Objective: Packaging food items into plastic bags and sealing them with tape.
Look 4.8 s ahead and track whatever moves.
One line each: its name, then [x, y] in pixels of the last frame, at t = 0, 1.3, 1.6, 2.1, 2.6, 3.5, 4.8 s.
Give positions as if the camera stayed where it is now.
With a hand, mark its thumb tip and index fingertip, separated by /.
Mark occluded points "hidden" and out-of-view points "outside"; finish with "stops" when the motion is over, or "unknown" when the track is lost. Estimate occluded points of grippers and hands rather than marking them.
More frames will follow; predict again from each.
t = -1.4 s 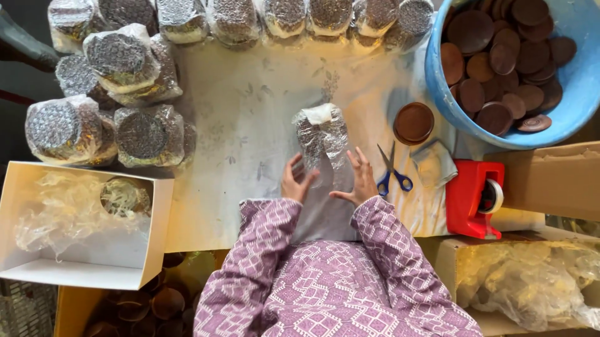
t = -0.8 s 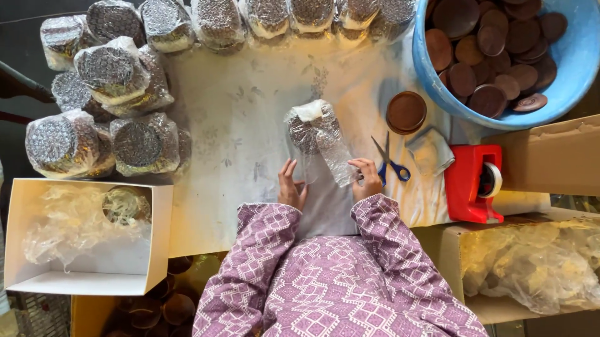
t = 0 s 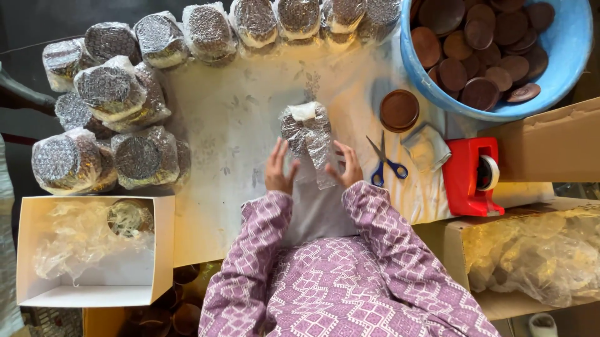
left hand: [300, 161]/[284, 141] [328, 202]/[319, 171] [328, 203]/[320, 172] [321, 195]/[314, 169] [319, 196]/[319, 179] [296, 172]/[305, 164] [299, 169]/[309, 156]
right hand: [328, 167]/[339, 140] [344, 167]/[338, 155] [337, 166]/[330, 161] [326, 164]/[323, 156] [320, 162]/[321, 157] [322, 171]/[316, 163] [319, 164]/[318, 157]

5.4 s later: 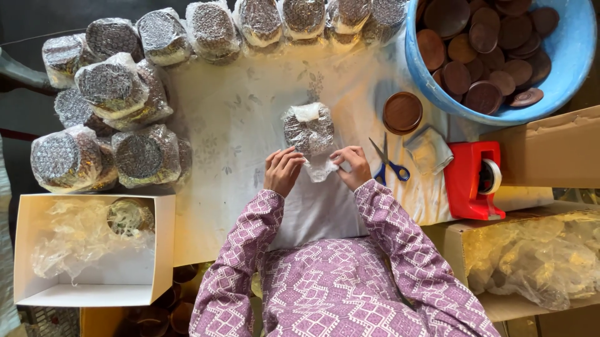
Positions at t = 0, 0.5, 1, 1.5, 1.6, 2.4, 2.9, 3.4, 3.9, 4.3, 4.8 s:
left hand: [301, 163]/[302, 159] [315, 167]/[325, 144] [315, 177]/[318, 158] [279, 177]/[289, 166] [280, 174]/[292, 161] [314, 145]/[312, 142] [316, 144]/[313, 131] [312, 142]/[314, 136] [314, 141]/[314, 136] [310, 144]/[312, 138] [309, 149]/[312, 143]
right hand: [336, 166]/[335, 161] [339, 173]/[335, 171] [330, 153]/[326, 148] [321, 139]/[325, 135] [321, 138]/[324, 134] [322, 143]/[320, 138] [325, 149]/[325, 138] [318, 158]/[319, 143] [316, 152]/[322, 146] [319, 150]/[319, 141] [318, 147]/[320, 140]

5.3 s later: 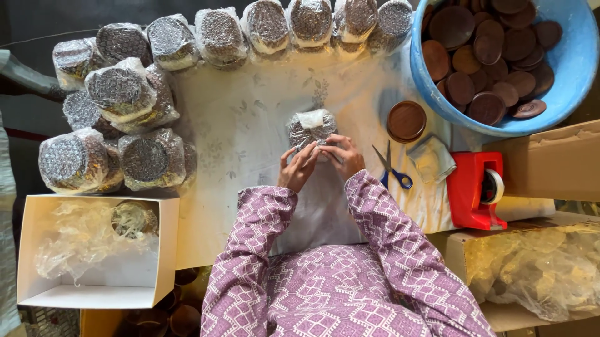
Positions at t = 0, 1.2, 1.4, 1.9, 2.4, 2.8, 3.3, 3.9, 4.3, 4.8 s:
left hand: [311, 160]/[317, 148] [302, 192]/[304, 188] [297, 200]/[294, 195] [304, 179]/[281, 168] [315, 183]/[302, 173] [331, 183]/[322, 163] [333, 208]/[327, 176] [330, 215]/[323, 191] [330, 213]/[325, 189] [328, 211]/[325, 194]
right hand: [323, 153]/[322, 148] [344, 190]/[339, 184] [350, 188]/[346, 181] [337, 178]/[348, 162] [325, 184]/[327, 173] [338, 187]/[341, 178] [339, 178]/[345, 166] [319, 181]/[333, 162] [332, 177]/[327, 167] [321, 172]/[323, 168]

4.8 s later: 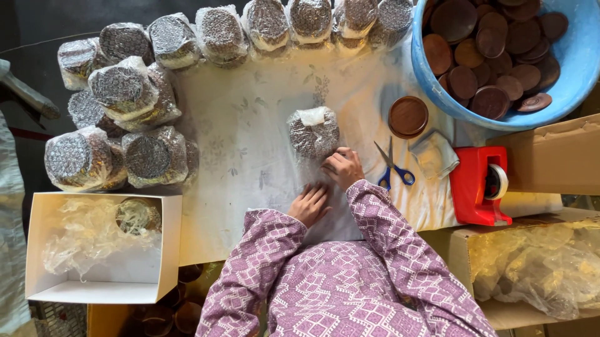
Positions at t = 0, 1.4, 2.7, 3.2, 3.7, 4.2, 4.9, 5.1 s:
left hand: [329, 208]/[327, 191] [312, 166]/[318, 159] [312, 177]/[316, 168] [311, 174]/[318, 162] [317, 173]/[314, 156] [316, 164]/[314, 157] [315, 161]/[299, 143] [318, 163]/[275, 133]
right hand: [322, 169]/[324, 164] [329, 175]/[326, 167] [325, 167]/[329, 162] [325, 167]/[327, 165] [324, 172]/[326, 168] [326, 163]/[328, 154] stops

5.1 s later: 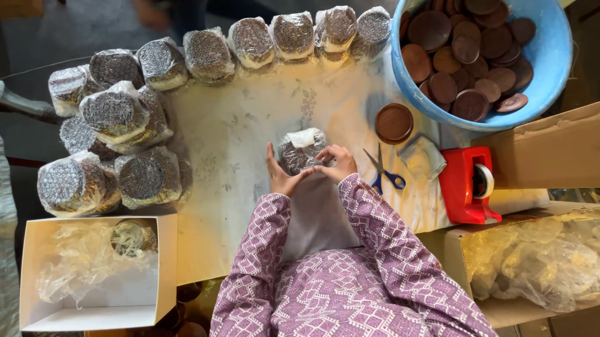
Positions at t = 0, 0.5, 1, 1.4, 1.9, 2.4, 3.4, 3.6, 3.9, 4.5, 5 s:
left hand: [312, 171]/[267, 143] [313, 166]/[277, 144] stops
right hand: [317, 168]/[319, 159] [317, 166]/[318, 156] [423, 169]/[425, 166] [497, 204]/[502, 208] [497, 204]/[497, 204] [497, 220]/[499, 216] [473, 241]/[487, 245] [400, 212]/[410, 208] [318, 173]/[323, 166] [313, 165]/[318, 160] [313, 163]/[323, 154]

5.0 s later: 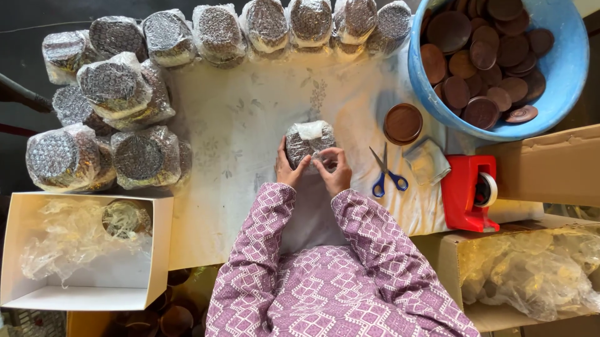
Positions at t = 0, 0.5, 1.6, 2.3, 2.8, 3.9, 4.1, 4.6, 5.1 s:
right hand: [315, 159]/[326, 151] [313, 151]/[332, 144] [404, 161]/[405, 160] [484, 215]/[484, 218] [490, 221]/[490, 219] [430, 235]/[432, 230] [365, 182]/[366, 177] [309, 152]/[309, 146] [307, 148]/[313, 135]

